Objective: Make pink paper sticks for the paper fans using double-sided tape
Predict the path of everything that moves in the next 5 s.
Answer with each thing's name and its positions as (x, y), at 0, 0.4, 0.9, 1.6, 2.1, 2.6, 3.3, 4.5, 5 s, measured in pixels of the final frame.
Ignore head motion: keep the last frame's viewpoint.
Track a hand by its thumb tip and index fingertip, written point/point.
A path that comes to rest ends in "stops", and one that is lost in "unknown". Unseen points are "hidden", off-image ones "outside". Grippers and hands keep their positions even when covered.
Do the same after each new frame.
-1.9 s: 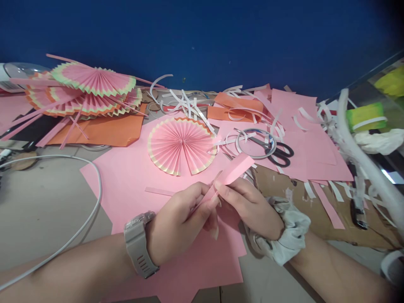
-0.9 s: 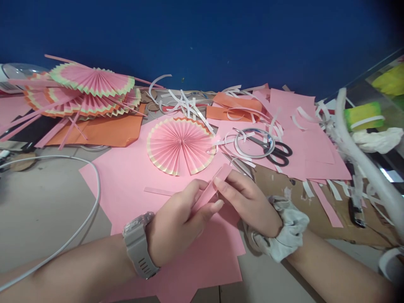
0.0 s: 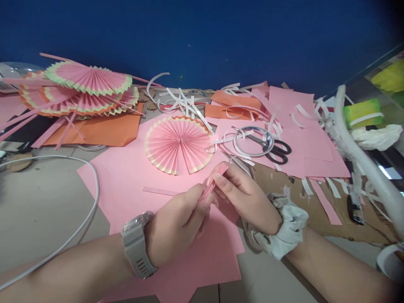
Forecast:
long folded pink paper strip: (205, 195) (203, 195) (202, 192) (203, 193) (203, 189) (203, 190) (203, 186) (207, 191) (210, 190)
left hand: (211, 193)/(208, 214) (211, 187)/(204, 216) (212, 188)/(211, 209) (211, 192)/(210, 213) (212, 188)/(210, 208) (210, 188)/(208, 207) (210, 187)/(210, 206) (216, 190)/(210, 210) (218, 192)/(210, 212)
right hand: (214, 174)/(217, 187) (211, 177)/(217, 190) (213, 173)/(218, 185) (214, 182)/(216, 194) (213, 177)/(213, 190) (211, 179)/(211, 191) (213, 175)/(213, 190) (215, 173)/(226, 192) (226, 164)/(235, 185)

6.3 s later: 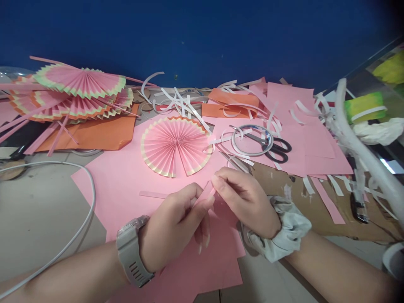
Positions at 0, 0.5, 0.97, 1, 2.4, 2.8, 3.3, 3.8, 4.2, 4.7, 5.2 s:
long folded pink paper strip: (203, 197) (209, 193) (206, 192) (206, 192) (213, 186) (216, 180) (226, 171) (233, 170) (231, 165) (242, 163) (243, 162)
left hand: (214, 196)/(206, 216) (214, 200)/(208, 217) (213, 203)/(202, 218) (213, 203)/(202, 219) (209, 195)/(208, 218) (208, 194)/(211, 218) (211, 196)/(209, 218) (213, 197)/(212, 214) (211, 195)/(213, 213) (210, 193)/(216, 211) (208, 191)/(215, 211)
right hand: (211, 182)/(226, 195) (229, 160)/(235, 180) (206, 185)/(216, 198) (206, 185)/(216, 198) (211, 179)/(219, 198) (208, 185)/(217, 199) (211, 179)/(220, 198) (206, 186)/(217, 205) (210, 181)/(217, 199) (213, 178)/(220, 197) (212, 179)/(220, 196)

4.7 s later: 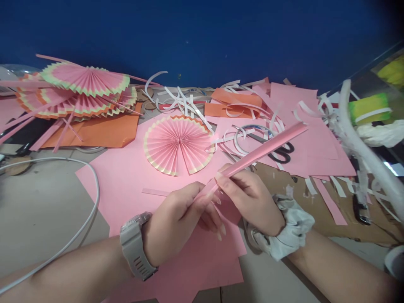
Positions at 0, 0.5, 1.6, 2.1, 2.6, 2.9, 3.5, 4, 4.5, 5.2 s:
long folded pink paper strip: (245, 162) (246, 160) (256, 167) (241, 168) (228, 189) (224, 202) (237, 222) (242, 169) (223, 185) (214, 177)
left hand: (213, 191)/(218, 209) (210, 189)/(218, 208) (213, 194)/(214, 215) (214, 197)/(209, 220) (225, 212)/(214, 233) (225, 218)/(211, 238) (229, 242)/(210, 256) (220, 207)/(213, 229) (222, 199)/(218, 226) (218, 196)/(219, 206)
right hand: (215, 176)/(223, 195) (215, 177)/(223, 194) (212, 190)/(216, 205) (232, 164)/(242, 185) (216, 191)/(225, 210) (234, 166)/(247, 184) (270, 135)/(274, 159) (232, 164)/(243, 188) (215, 191)/(220, 201) (221, 182)/(211, 183)

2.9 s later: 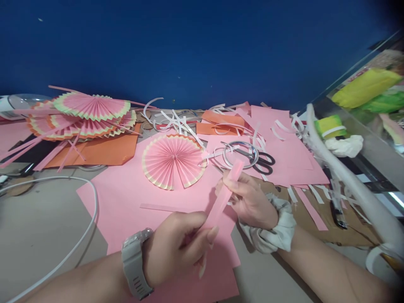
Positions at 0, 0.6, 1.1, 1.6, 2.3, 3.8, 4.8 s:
long folded pink paper strip: (215, 213) (227, 231) (228, 182) (212, 197) (204, 191) (203, 224) (204, 207)
left hand: (216, 227)/(205, 248) (221, 251)/(204, 266) (211, 217)/(206, 239) (212, 210)/(210, 235) (208, 207)/(210, 217) (205, 210)/(205, 238) (206, 209)/(204, 230)
right hand: (221, 180)/(233, 195) (249, 153)/(254, 172) (219, 178)/(231, 199) (205, 203)/(211, 212) (210, 195)/(202, 196) (206, 211)/(201, 217) (205, 200)/(205, 212)

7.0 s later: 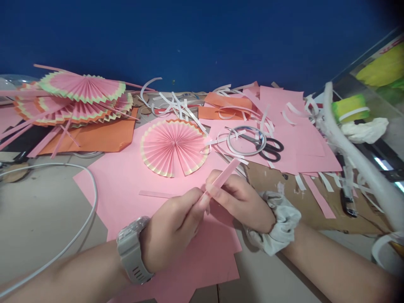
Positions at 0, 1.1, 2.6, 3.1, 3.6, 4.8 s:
long folded pink paper strip: (206, 196) (194, 229) (210, 244) (214, 244) (200, 208) (197, 196)
left hand: (207, 197)/(202, 221) (200, 192)/(195, 209) (202, 196)/(190, 216) (199, 198)/(197, 213) (207, 192)/(212, 220) (205, 191)/(204, 216)
right hand: (204, 189)/(209, 203) (203, 191)/(214, 203) (204, 190)/(217, 202) (205, 193)/(216, 202) (204, 186)/(203, 188) (205, 180)/(208, 187)

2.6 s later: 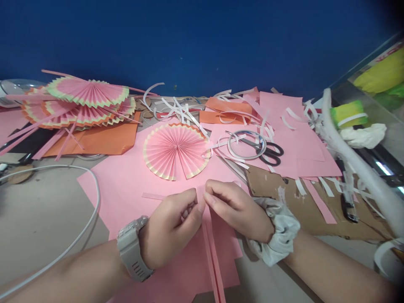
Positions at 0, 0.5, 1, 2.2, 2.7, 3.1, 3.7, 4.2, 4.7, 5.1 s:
long folded pink paper strip: (211, 247) (215, 248) (201, 212) (198, 199) (194, 205) (193, 224) (195, 205) (198, 203) (197, 207) (201, 202)
left hand: (203, 200)/(192, 219) (200, 201)/(198, 216) (209, 195)/(213, 224) (206, 195)/(205, 219) (206, 196)/(202, 217) (208, 195)/(213, 223) (204, 190)/(206, 213) (209, 193)/(207, 216) (206, 194)/(208, 215) (206, 196)/(207, 221)
right hand: (205, 194)/(218, 206) (206, 196)/(217, 205) (205, 190)/(204, 192) (206, 184)/(209, 190) (205, 184)/(213, 191) (209, 178)/(216, 192) (206, 180)/(212, 191) (206, 181)/(216, 192) (207, 181)/(215, 194) (212, 179)/(215, 197)

